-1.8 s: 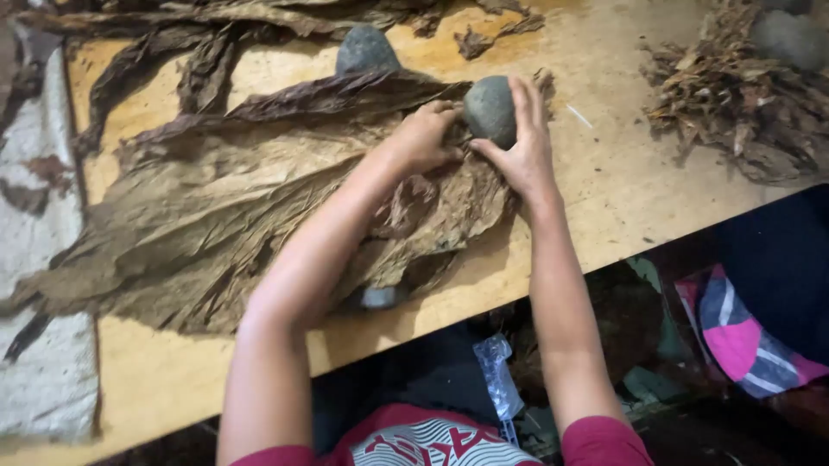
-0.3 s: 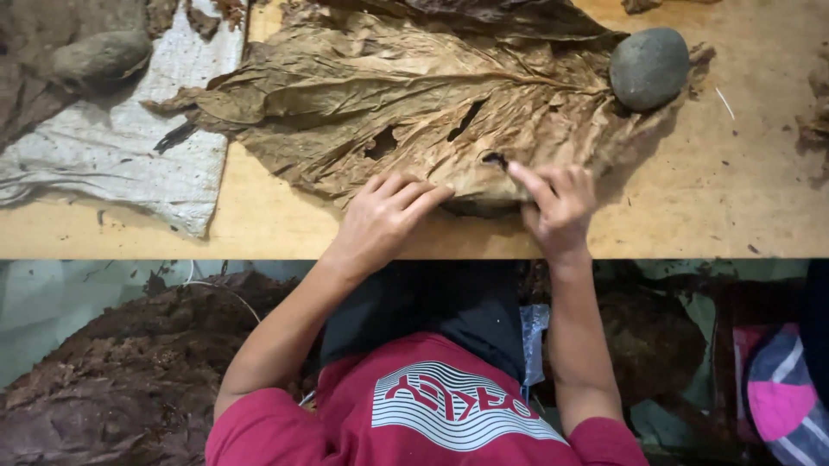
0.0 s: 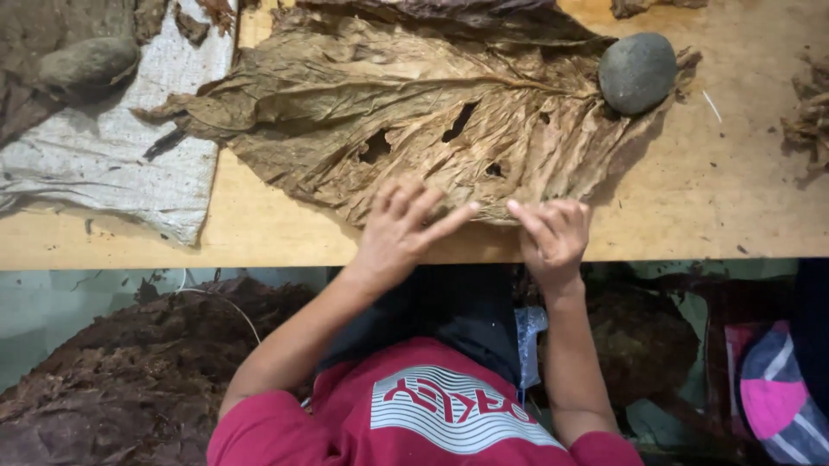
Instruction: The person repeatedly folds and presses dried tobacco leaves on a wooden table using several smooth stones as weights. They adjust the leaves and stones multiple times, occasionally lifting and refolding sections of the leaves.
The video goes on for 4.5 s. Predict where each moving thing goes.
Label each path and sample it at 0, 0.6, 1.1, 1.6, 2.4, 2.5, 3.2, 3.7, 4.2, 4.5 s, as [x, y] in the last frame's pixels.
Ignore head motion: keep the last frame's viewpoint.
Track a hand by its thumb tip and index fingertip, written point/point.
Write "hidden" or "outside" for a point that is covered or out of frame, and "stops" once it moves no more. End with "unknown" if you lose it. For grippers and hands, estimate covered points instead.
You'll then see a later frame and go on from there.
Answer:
square dark grey stone: hidden hidden hidden hidden hidden hidden hidden [522, 285] [500, 208] [503, 201]
broad tobacco leaf with holes: [427, 119] [417, 124] [424, 139] [425, 137] [436, 143] [436, 147] [425, 132] [420, 137] stops
left hand: [444, 219]/[476, 208] [491, 227]/[493, 213] [407, 239]/[404, 234] [483, 244]/[512, 227] [486, 260]/[514, 243] [485, 260]/[516, 238] [490, 214]/[507, 190] [477, 258]/[499, 231] [472, 280]/[491, 258] [467, 281]/[483, 263]
right hand: [526, 213]/[510, 208] [497, 227]/[486, 227] [506, 251]/[502, 259] [505, 263]/[499, 264] [596, 236]/[589, 233] [589, 237]/[592, 232] [446, 228]/[477, 190] [506, 336]/[528, 277] [469, 236]/[509, 197] [480, 227]/[516, 191]

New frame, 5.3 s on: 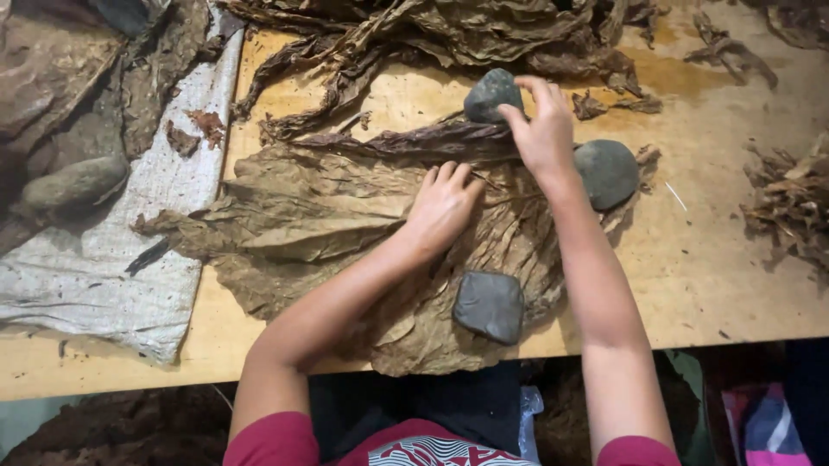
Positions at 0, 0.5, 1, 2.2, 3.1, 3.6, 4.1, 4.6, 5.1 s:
triangular grey stone: [494, 97] [479, 90] [510, 57] [587, 48] [470, 105] [463, 91] [458, 100] stops
broad tobacco leaf with holes: [395, 246] [386, 237] [386, 237] [416, 215] [404, 216] [405, 222] [394, 218] [403, 219] [400, 212]
left hand: [480, 199]/[477, 187] [463, 198]/[479, 181] [464, 203]/[482, 181] [489, 85]/[483, 87] [445, 73]/[435, 82] [442, 66]/[419, 70] [340, 89]/[329, 93] [326, 80]/[303, 92] [252, 138]/[227, 163]
right hand: [502, 105]/[515, 82] [456, 113]/[498, 51] [484, 70]/[540, 20] [568, 74]/[611, 7] [452, 144]/[469, 78] [450, 122]/[465, 69] [402, 182]/[404, 117] [380, 246]/[360, 197] [413, 328]/[394, 271]

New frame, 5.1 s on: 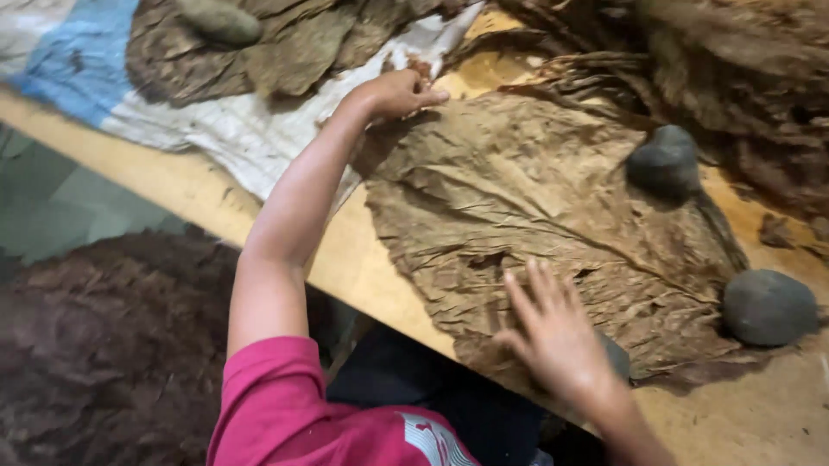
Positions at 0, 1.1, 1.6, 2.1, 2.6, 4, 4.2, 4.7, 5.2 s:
oblong dark stone: hidden hidden hidden [429, 150] [451, 138] [440, 151] [429, 148] [421, 146] [421, 146]
broad tobacco leaf with holes: [538, 227] [541, 229] [541, 240] [561, 217] [575, 227] [554, 236] [554, 236] [551, 236] [546, 238]
left hand: [450, 96]/[414, 105] [384, 102]/[377, 106] [420, 65]/[411, 73] [576, 312]/[611, 261] [452, 168]/[451, 120] [441, 176]/[450, 136] [437, 135]/[438, 126] [395, 108]/[398, 98] [400, 81]/[384, 81]
right hand: [495, 335]/[509, 275] [424, 249]/[460, 198] [399, 230]/[454, 170] [438, 204]/[436, 198] [471, 181]/[478, 166] [372, 295]/[393, 240] [373, 295]/[395, 240] [420, 268]/[402, 243] [411, 291]/[394, 264]

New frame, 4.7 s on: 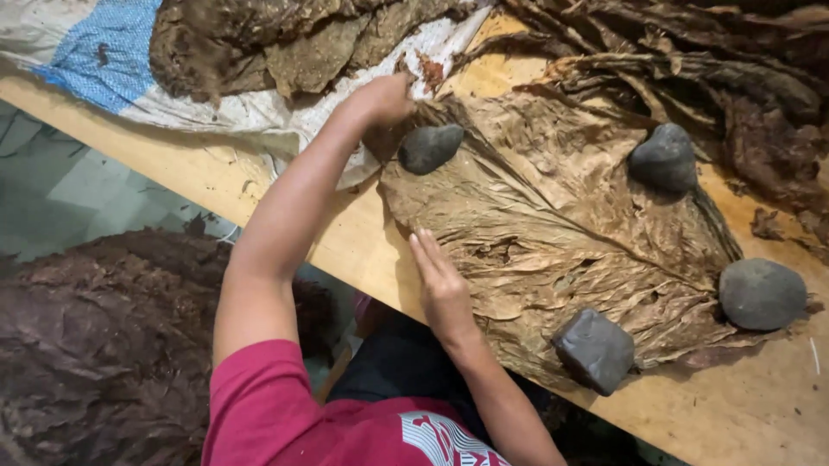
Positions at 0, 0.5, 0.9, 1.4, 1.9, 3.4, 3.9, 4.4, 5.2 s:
left hand: [406, 108]/[409, 100] [409, 83]/[394, 83] [444, 70]/[430, 68] [502, 96]/[489, 85] [516, 68]/[513, 60] [621, 154]/[614, 136] [592, 133]/[605, 120] [588, 143]/[602, 125] [595, 129]/[604, 120]
right hand: [430, 263]/[414, 239] [421, 287]/[405, 259] [421, 310]/[417, 289] [468, 347]/[488, 306] [481, 359]/[481, 328] [648, 340]/[673, 324] stops

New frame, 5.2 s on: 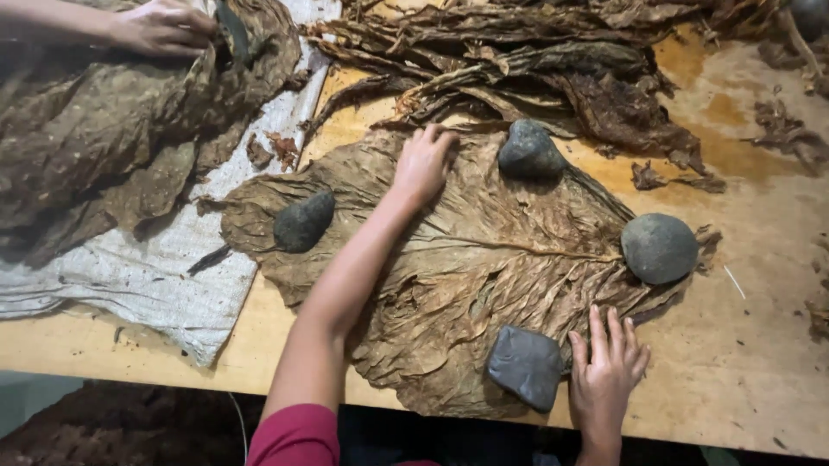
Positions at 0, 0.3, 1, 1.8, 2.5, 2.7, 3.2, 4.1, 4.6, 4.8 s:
tobacco leaf with reddish tip: hidden hidden [501, 76] [532, 3] [530, 213] [538, 247] [616, 87] [421, 228] [474, 227] [463, 230]
left hand: [454, 152]/[460, 141] [459, 127]/[442, 115] [458, 90]/[429, 82] outside [514, 313]/[521, 302] [535, 361]/[541, 348] [504, 301]/[516, 281] [466, 240]/[443, 210] [459, 283]/[458, 254] [462, 272]/[460, 244]
right hand: [573, 337]/[591, 310] [571, 336]/[591, 309] [573, 344]/[594, 318] [573, 340]/[591, 312] [606, 337]/[609, 322] [567, 291]/[569, 259] [610, 222]/[593, 177] [482, 268]/[482, 248] [527, 233]/[533, 219] [496, 263]/[515, 220]

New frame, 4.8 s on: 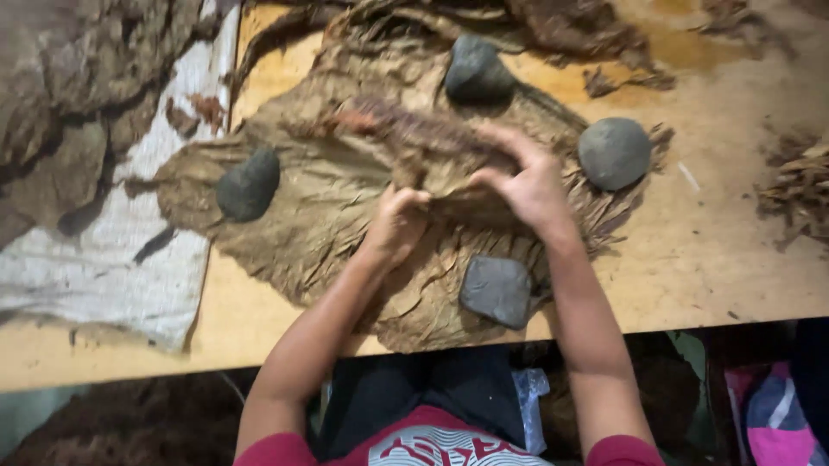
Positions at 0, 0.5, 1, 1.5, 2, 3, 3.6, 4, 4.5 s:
tobacco leaf with reddish tip: [427, 153] [400, 163] [440, 163] [457, 158] [411, 147] [417, 127] [413, 135] [427, 128] [418, 137]
left hand: [434, 198]/[428, 171] [419, 166]/[440, 149] [406, 169]/[427, 180] [364, 144]/[375, 171] [343, 169]/[358, 158] [384, 188]/[375, 188] [542, 134]/[559, 117] [558, 98]/[562, 93] [561, 106]/[571, 101]
right hand: [464, 179]/[477, 129] [460, 196]/[453, 181] [524, 124]/[513, 138] [556, 117]/[560, 135] [511, 189]/[523, 165] [556, 160]/[547, 152] [552, 176]/[551, 174] [569, 188]/[567, 187] [571, 198]/[574, 197]

